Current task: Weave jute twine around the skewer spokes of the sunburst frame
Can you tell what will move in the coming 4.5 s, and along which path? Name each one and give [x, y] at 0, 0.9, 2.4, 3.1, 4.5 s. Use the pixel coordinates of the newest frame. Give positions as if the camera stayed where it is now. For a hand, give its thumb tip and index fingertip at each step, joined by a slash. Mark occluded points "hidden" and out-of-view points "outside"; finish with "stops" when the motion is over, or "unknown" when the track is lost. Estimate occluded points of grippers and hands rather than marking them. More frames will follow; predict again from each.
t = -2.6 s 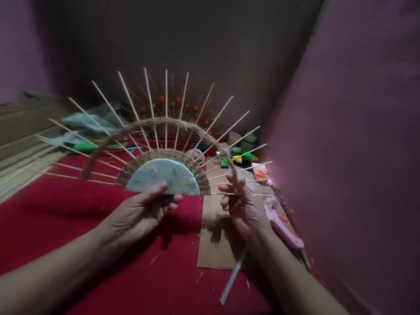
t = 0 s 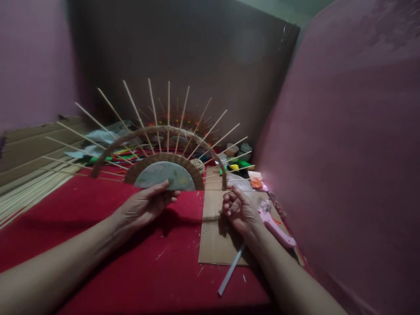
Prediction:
skewer sunburst frame with pale blue center: [163, 152] [166, 159] [170, 157] [169, 157] [166, 156]
left hand: [171, 184]/[169, 182] [171, 195]/[172, 188] [171, 190]/[167, 188] stops
right hand: [230, 185]/[229, 188] [234, 183]/[232, 191] [232, 190]/[234, 188] [229, 190]/[232, 190] [223, 191]/[221, 194]

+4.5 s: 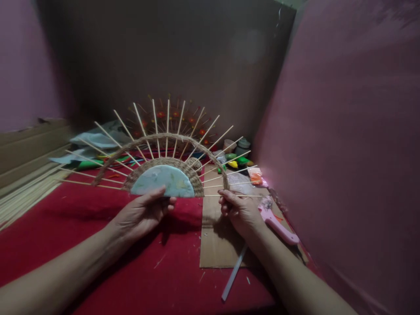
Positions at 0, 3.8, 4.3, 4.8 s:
skewer sunburst frame with pale blue center: [161, 157] [130, 185] stops
ball of jute twine: [194, 165] [224, 156] [218, 177] [225, 176]
left hand: [165, 192]/[162, 189] [129, 210]/[128, 203] [168, 216]/[170, 208] [205, 186]/[201, 191]
right hand: [223, 191]/[221, 193] [215, 156]/[221, 146] [209, 179]/[215, 165] [221, 186]/[218, 167]

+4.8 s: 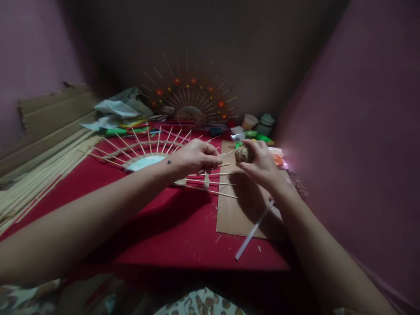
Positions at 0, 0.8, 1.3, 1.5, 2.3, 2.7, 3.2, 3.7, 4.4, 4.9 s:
ball of jute twine: [244, 154] [230, 146] stops
pink hot glue gun: [275, 195] [275, 195] [283, 194] [295, 193] [238, 183] [236, 186] [238, 187] stops
left hand: [224, 162]/[220, 167] [204, 134]/[204, 132] [212, 154]/[210, 153] [212, 160]/[210, 161] [211, 159]/[210, 162] [212, 159]/[210, 162] [212, 159]/[210, 160] [212, 160]/[210, 163] stops
right hand: [239, 163]/[238, 143] [270, 172]/[266, 175] [287, 204]/[289, 185] [285, 201]/[288, 187] [234, 189]/[234, 202] [231, 192]/[233, 207] stops

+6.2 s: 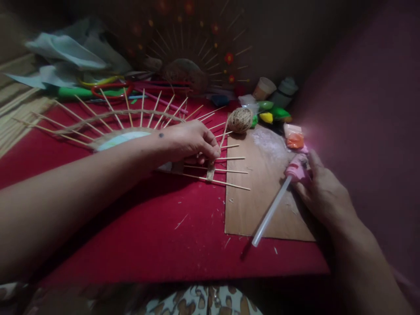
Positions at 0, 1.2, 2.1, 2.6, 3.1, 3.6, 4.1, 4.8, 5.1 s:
left hand: [220, 157]/[214, 159] [225, 147]/[223, 147] [219, 158]/[211, 166] [217, 163]/[214, 170] [219, 161]/[214, 167] [222, 161]/[216, 170] [219, 159]/[213, 170] stops

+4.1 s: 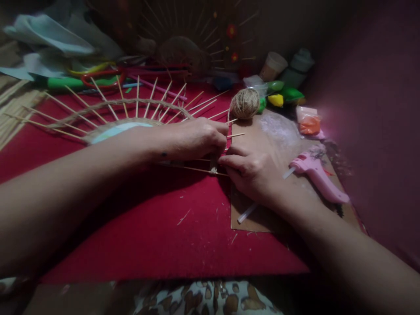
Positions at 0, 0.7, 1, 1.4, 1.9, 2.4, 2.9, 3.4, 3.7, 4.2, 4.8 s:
right hand: [224, 163]/[217, 168] [224, 161]/[218, 165] [222, 164]/[217, 170] [225, 167]/[217, 172] [225, 164]/[216, 166] [223, 164]/[214, 166] [227, 160]/[221, 160] [224, 157]/[222, 161] [222, 159]/[219, 162] [225, 156]/[225, 154] [235, 150]/[235, 155]

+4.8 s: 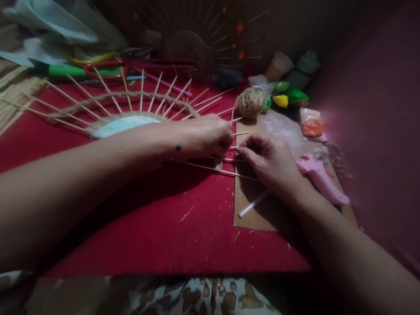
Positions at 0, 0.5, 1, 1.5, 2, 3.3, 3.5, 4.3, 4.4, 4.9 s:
skewer sunburst frame with pale blue center: [136, 115] [139, 112] [145, 113] [145, 113] [145, 113] [145, 113] [146, 112] [144, 112] [146, 113] [150, 114]
left hand: [224, 152]/[218, 157] [228, 144]/[223, 150] [219, 154]/[213, 159] [220, 153]/[214, 160] [216, 153]/[213, 157] [217, 150]/[215, 154] [217, 154]/[216, 158] [219, 155]/[215, 155] [221, 157]/[217, 155] [205, 127]/[201, 129]
right hand: [240, 148]/[239, 153] [240, 156]/[237, 157] stops

